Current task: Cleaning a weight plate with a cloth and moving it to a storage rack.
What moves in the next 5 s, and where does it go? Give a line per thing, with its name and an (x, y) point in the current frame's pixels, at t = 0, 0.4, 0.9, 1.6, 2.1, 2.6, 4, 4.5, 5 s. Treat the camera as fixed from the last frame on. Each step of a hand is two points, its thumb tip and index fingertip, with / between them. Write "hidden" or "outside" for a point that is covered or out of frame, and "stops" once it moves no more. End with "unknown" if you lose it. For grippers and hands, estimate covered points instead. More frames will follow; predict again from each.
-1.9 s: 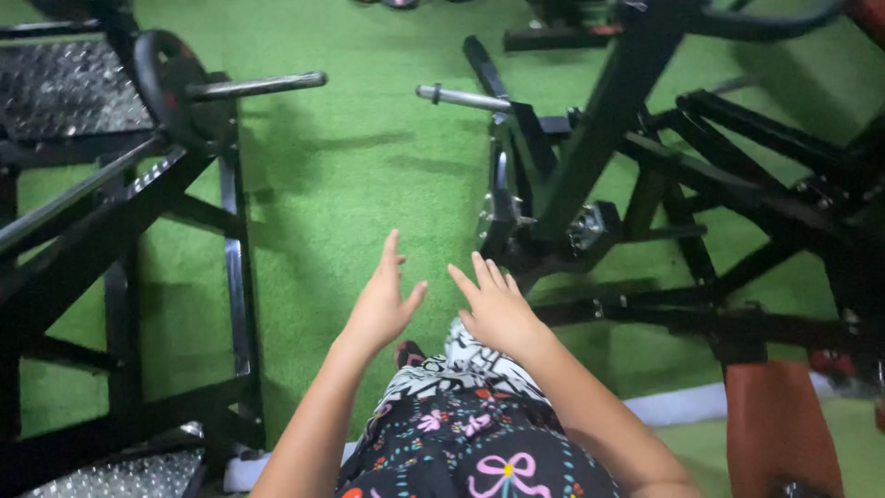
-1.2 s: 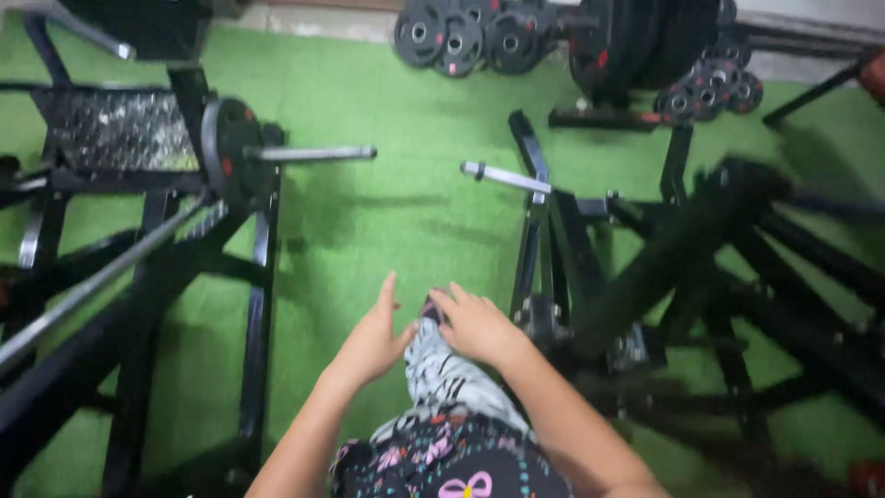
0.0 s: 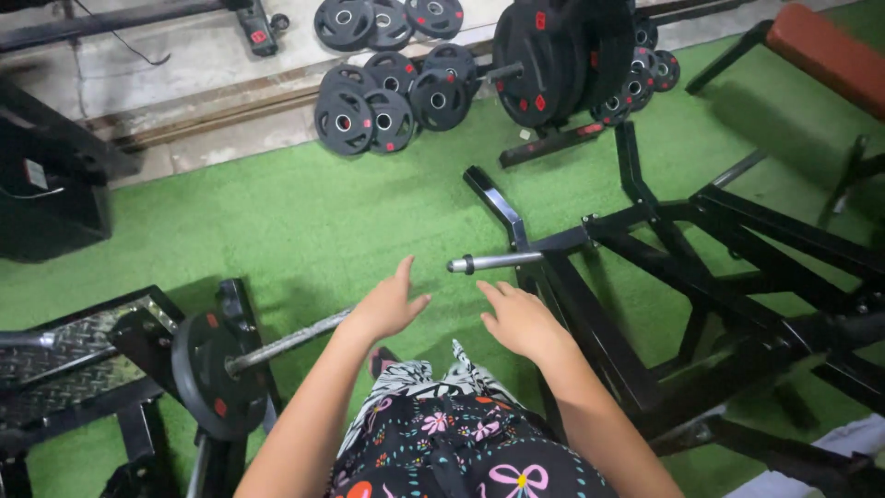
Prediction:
black weight plate with red label: (343, 122) (343, 122) (343, 122) (343, 122) (343, 122) (343, 122) (359, 122) (355, 126) (390, 153)
left hand: (428, 300)/(407, 256) (414, 252)/(396, 211) (397, 175)/(371, 147) (377, 122)/(352, 102) (338, 88)/(318, 70) (321, 73)/(319, 84) (320, 81)/(332, 87) (318, 90)/(325, 94) (309, 96)/(317, 112)
right hand: (488, 316)/(486, 282) (468, 273)/(465, 243) (458, 161)/(449, 139) (469, 118)/(463, 102) (407, 89)/(403, 75) (366, 77)/(360, 69) (355, 66)/(355, 50) (348, 98)/(356, 92) (375, 63)/(375, 62)

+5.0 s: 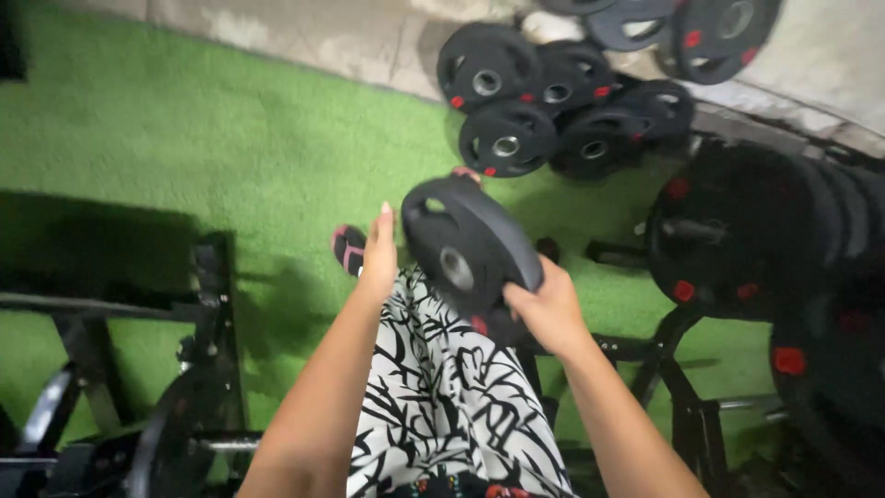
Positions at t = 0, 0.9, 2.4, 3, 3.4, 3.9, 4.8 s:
black weight plate with red label: (467, 263) (493, 347) outside outside outside outside outside
left hand: (384, 212)/(390, 213) (475, 277)/(440, 286) outside outside outside outside outside
right hand: (510, 291)/(512, 268) (612, 383)/(577, 411) outside outside outside outside outside

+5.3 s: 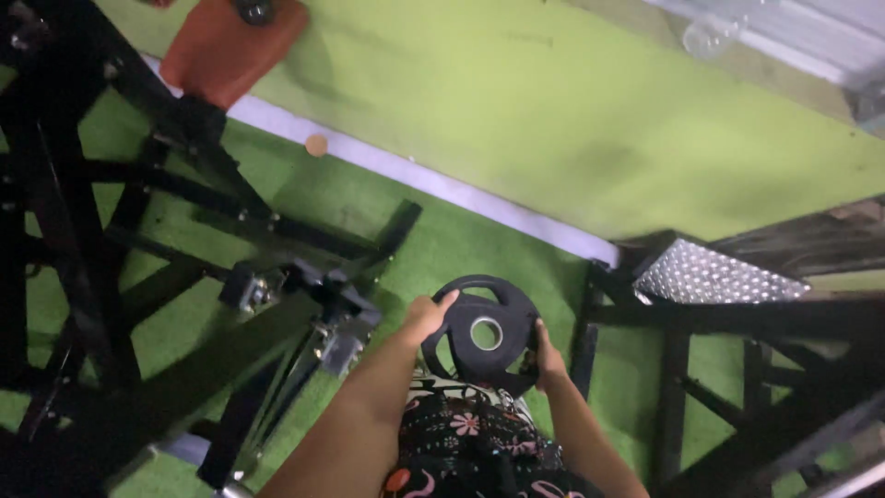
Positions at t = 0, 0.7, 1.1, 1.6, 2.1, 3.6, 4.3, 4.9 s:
black weight plate with red label: (485, 333) (469, 234) (450, 226) (368, 202) (195, 102) outside outside outside
left hand: (457, 291)/(439, 314) (429, 221)/(412, 249) (406, 229)/(398, 265) (312, 208)/(317, 235) (113, 165)/(112, 173) outside outside (80, 50)/outside
right hand: (541, 318)/(526, 339) (496, 197)/(500, 223) (468, 186)/(479, 207) (385, 163)/(405, 172) (209, 22)/(217, 22) outside outside outside

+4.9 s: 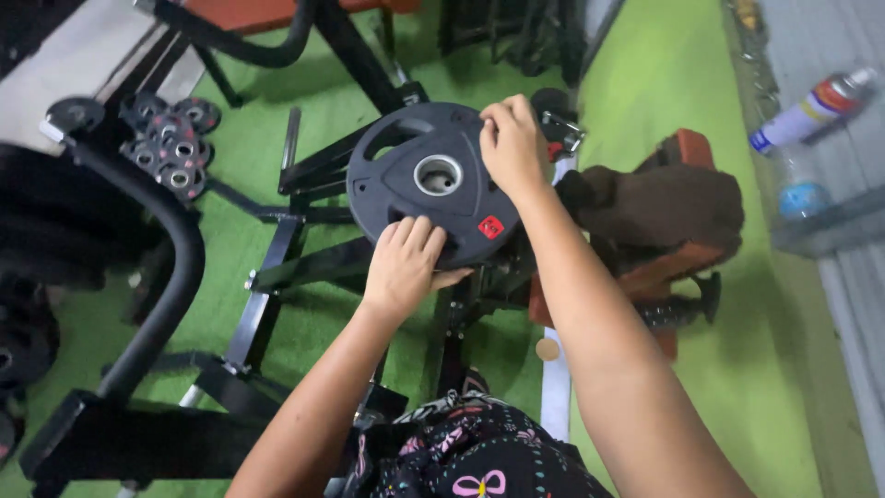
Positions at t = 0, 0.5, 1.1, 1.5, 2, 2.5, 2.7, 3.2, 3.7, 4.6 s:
black weight plate with red label: (437, 180) (441, 172) (434, 182) (445, 188) (446, 220) stops
black ribbed spray bottle: (675, 308) (675, 308) (675, 308) (675, 308) (675, 308) (675, 308) (675, 308) (686, 352) (620, 389) (551, 361)
left hand: (468, 273)/(437, 238) (446, 267)/(442, 240) (454, 275)/(442, 249) (459, 274)/(447, 250) (452, 283)/(450, 237) (583, 366)/(605, 338) (636, 394)/(670, 370) (669, 389)/(698, 350) (612, 400)/(637, 357) (557, 315)/(551, 301)
right hand: (489, 120)/(490, 113) (477, 165)/(488, 122) (467, 168)/(473, 131) (496, 174)/(498, 147) (508, 287)/(516, 249) (589, 349)/(599, 331) (650, 360)/(656, 355) (693, 344)/(704, 343) (649, 378)/(659, 376) (551, 360)/(558, 281)

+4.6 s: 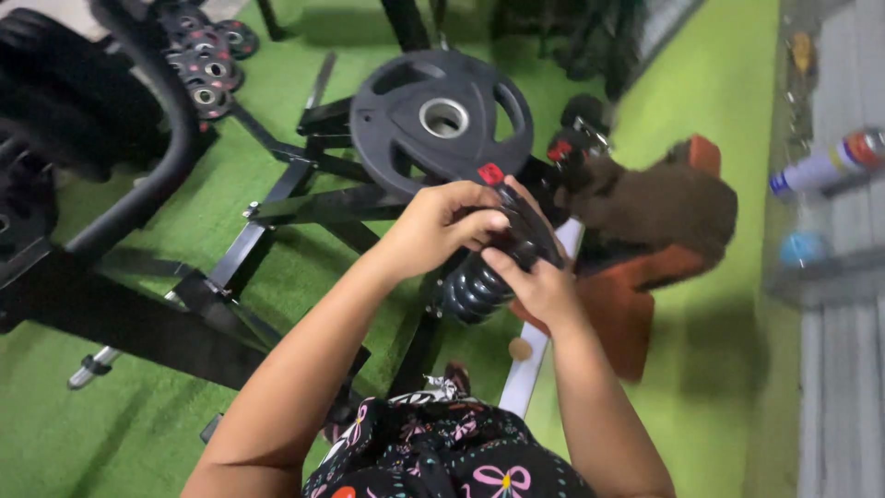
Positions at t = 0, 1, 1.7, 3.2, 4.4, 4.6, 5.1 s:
black ribbed spray bottle: (491, 277) (529, 273) (499, 309) (515, 316) (599, 344) (619, 341) (634, 332)
left hand: (499, 218)/(500, 211) (416, 138)/(336, 118) (417, 140)/(336, 119) (466, 194)/(487, 148) (549, 248)/(552, 201) (584, 332)/(594, 311) (611, 384)/(629, 331)
right hand: (485, 255)/(509, 192) (499, 209)/(501, 189) (463, 238)/(464, 230) (523, 322)/(531, 299) (627, 343)/(639, 324) (651, 340)/(664, 319) (660, 336)/(671, 315)

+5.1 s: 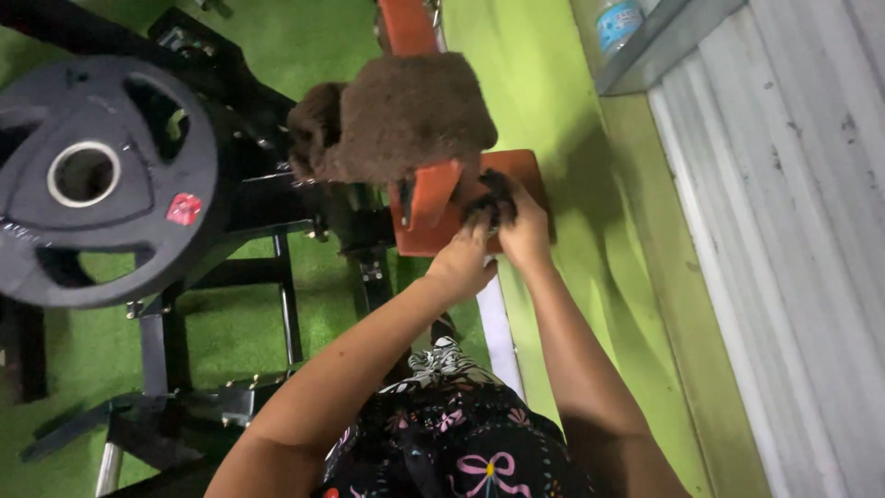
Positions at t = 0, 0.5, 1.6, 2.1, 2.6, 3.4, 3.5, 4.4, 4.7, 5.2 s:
black ribbed spray bottle: (489, 206) (496, 208) (433, 216) stops
brown cloth: (396, 119) (396, 119) (418, 96) (229, 154) (187, 95) (182, 124) (168, 112) (228, 206) (271, 161) (261, 99)
left hand: (495, 266)/(484, 209) (489, 262)/(476, 206) (86, 193)/(28, 161) (92, 166)/outside (102, 165)/outside (143, 167)/(99, 145) (142, 179)/(83, 157) (122, 194)/(87, 165) (130, 196)/(99, 173) (114, 198)/(86, 176)
right hand: (508, 198)/(506, 173) (504, 200)/(510, 168) outside/(474, 4) (142, 199)/(109, 125) (93, 103)/(54, 23) (109, 116)/(69, 79) (91, 105)/(52, 69) (154, 204)/(122, 153) (194, 136)/(197, 117) (137, 72)/(119, 41)

